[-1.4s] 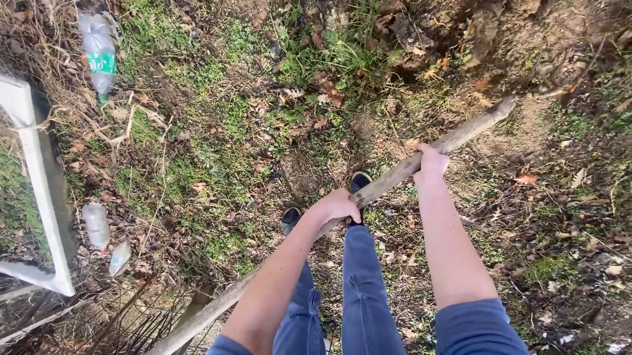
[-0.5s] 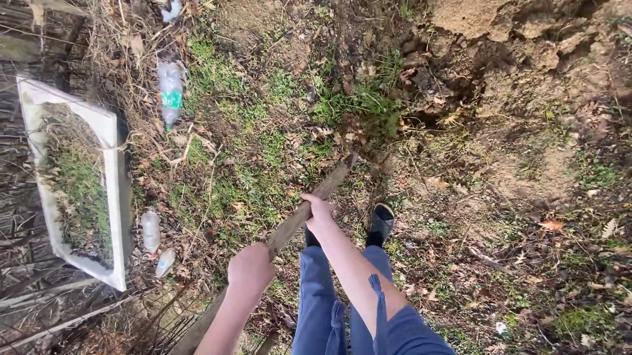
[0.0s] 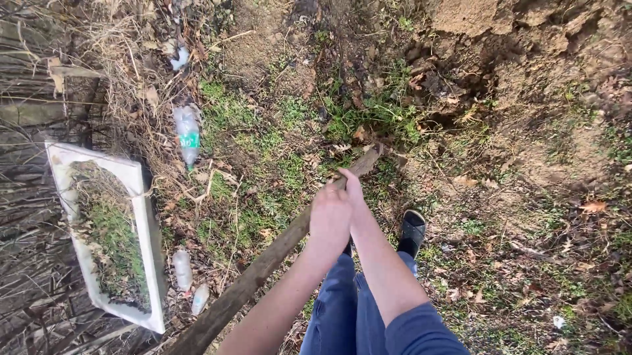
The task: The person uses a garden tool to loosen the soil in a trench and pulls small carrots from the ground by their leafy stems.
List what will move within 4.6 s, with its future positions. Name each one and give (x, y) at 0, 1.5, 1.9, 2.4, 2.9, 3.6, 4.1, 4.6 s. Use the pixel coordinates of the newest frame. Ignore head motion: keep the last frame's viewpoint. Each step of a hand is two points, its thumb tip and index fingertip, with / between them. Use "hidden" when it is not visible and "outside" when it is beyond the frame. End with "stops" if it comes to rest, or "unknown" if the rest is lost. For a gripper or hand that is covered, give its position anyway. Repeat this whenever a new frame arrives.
wooden-handled garden fork: (294, 233) (325, 108) (309, 165) (362, 158) (346, 185) (331, 190) (316, 201) (344, 165)
left hand: (340, 202)/(339, 197) (374, 93)/(368, 87) (382, 117)/(377, 109) (346, 180)/(343, 182) (335, 209)/(327, 203) (318, 212)/(314, 206) (297, 227)/(295, 221) (327, 187)/(327, 179)
right hand: (335, 170)/(338, 175) (369, 104)/(370, 105) (364, 121)/(363, 125) (359, 144)/(359, 153) (346, 167)/(357, 172) (337, 171)/(344, 175) (321, 182)/(327, 185) (371, 138)/(378, 141)

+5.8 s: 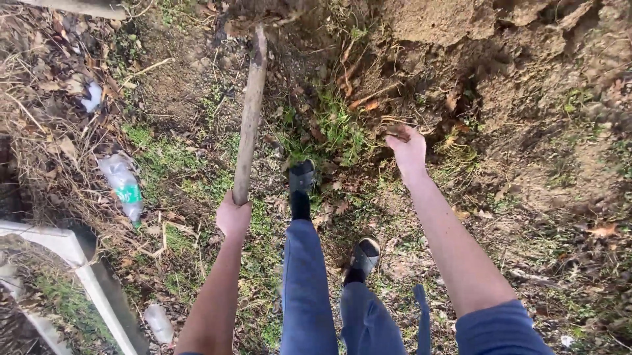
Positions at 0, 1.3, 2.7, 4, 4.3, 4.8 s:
wooden-handled garden fork: (246, 153) (255, 100) (279, 135) stops
bunch of small carrots with leafy tops: (352, 94) (351, 88) (346, 64) (363, 83) (361, 43) (358, 55)
left hand: (252, 206)/(242, 204) (258, 151)/(250, 149) (341, 59)/(351, 61) (372, 92)/(371, 86) (372, 46)/(361, 51) (367, 54)/(374, 47)
right hand: (385, 139)/(390, 128) (364, 104)/(361, 100) (381, 107)/(375, 100) (383, 89)/(387, 80) (391, 66)/(387, 57) (387, 58)/(391, 36)

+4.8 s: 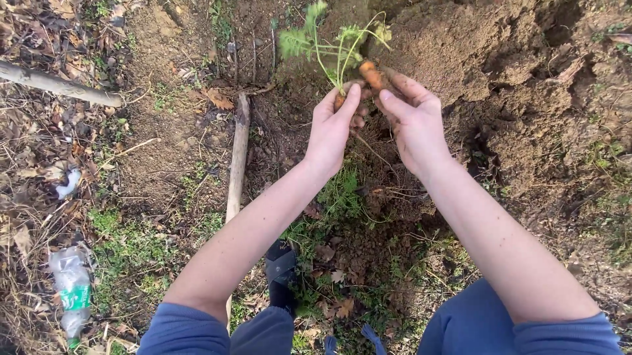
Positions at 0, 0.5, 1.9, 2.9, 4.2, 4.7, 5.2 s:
bunch of small carrots with leafy tops: (346, 91) (332, 100) (340, 123) (318, 131) (341, 132) stops
left hand: (357, 89)/(364, 86) (338, 94)/(341, 87) (349, 127)/(351, 123) (329, 138)/(328, 133) (348, 140)/(344, 135) (348, 137)/(343, 135) (347, 135)/(343, 134)
right hand: (381, 91)/(383, 71) (371, 128)/(369, 117) (366, 218)/(377, 215) (356, 163)/(347, 154) (372, 136)/(379, 114) (363, 139)/(369, 131) (379, 131)/(377, 125)

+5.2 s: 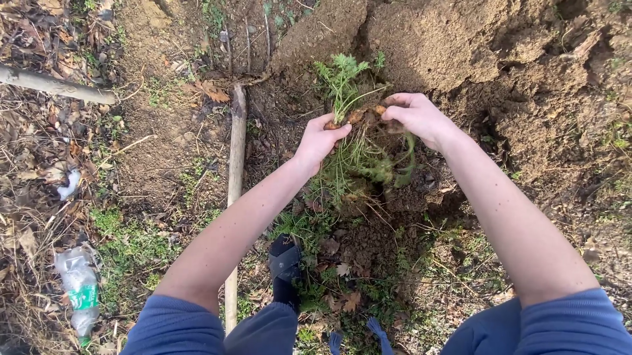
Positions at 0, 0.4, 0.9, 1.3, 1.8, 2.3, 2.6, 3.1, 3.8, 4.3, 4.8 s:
bunch of small carrots with leafy tops: (346, 117) (348, 130) (360, 126) (357, 125) (356, 123) (351, 120) (345, 115) (333, 101) (327, 95) (329, 104) (294, 107)
left hand: (350, 122)/(345, 121) (353, 140)/(348, 135) (362, 139)/(353, 131) (358, 134)/(355, 130) (355, 134)/(357, 129) (347, 139)/(347, 129) (351, 134)/(348, 122) (322, 67)/(345, 89) (341, 101)/(333, 82) (351, 123)/(345, 103) (306, 123)/(301, 101)
right hand: (383, 117)/(380, 110) (414, 122)/(413, 112) (403, 130)/(396, 124) (385, 138)/(383, 136) (377, 138)/(374, 137) (403, 134)/(411, 123) (416, 106)/(413, 103) (365, 124)/(362, 121) (348, 127)/(350, 114) (346, 109)/(338, 91) (355, 128)/(339, 121)

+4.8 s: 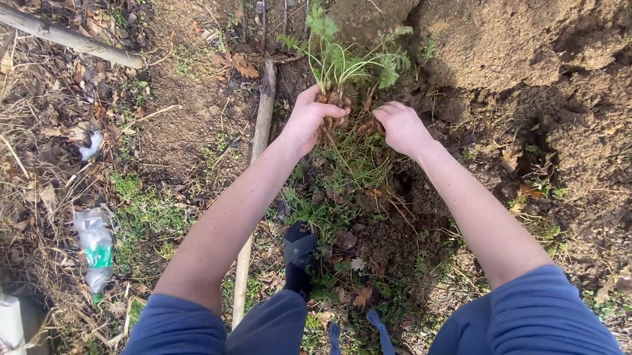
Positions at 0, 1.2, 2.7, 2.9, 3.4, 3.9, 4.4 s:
bunch of small carrots with leafy tops: (333, 94) (350, 103) (367, 73) (356, 76) (326, 74) (352, 72) (351, 72)
left hand: (344, 112)/(342, 88) (366, 108)/(357, 103) (387, 86)/(368, 65) (374, 89)/(358, 71) (346, 80)/(330, 64) (364, 68)/(324, 62) (367, 61)/(355, 55)
right hand: (391, 122)/(374, 113) (412, 99)/(417, 86) (409, 87)/(404, 79) (386, 136)/(387, 129) (388, 109)/(388, 100) (423, 54)/(435, 44) (378, 111)/(365, 91)

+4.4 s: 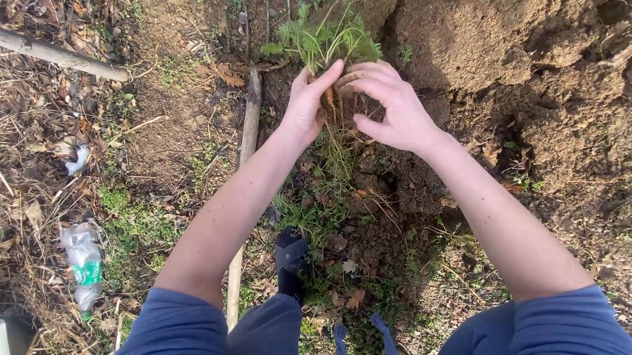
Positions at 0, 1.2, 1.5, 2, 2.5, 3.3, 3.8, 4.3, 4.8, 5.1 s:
bunch of small carrots with leafy tops: (328, 77) (314, 85) (332, 82) (347, 76) (343, 74) (330, 69) (349, 86) (355, 97) (305, 74) (303, 77)
left hand: (341, 66)/(333, 60) (334, 92)/(320, 77) (351, 90)/(337, 74) (369, 84)/(352, 68) (363, 85)/(346, 66) (355, 76)/(320, 52) (358, 81)/(339, 69) (370, 112)/(370, 88) (325, 85)/(306, 69) (323, 88)/(306, 69)
right hand: (355, 113)/(342, 95) (373, 147)/(374, 131) (389, 119)/(383, 108) (403, 93)/(428, 58) (417, 81)/(414, 35) (423, 118)/(411, 98) (394, 109)/(380, 98) (370, 111)/(354, 71) (377, 118)/(370, 118) (387, 150)/(366, 146)

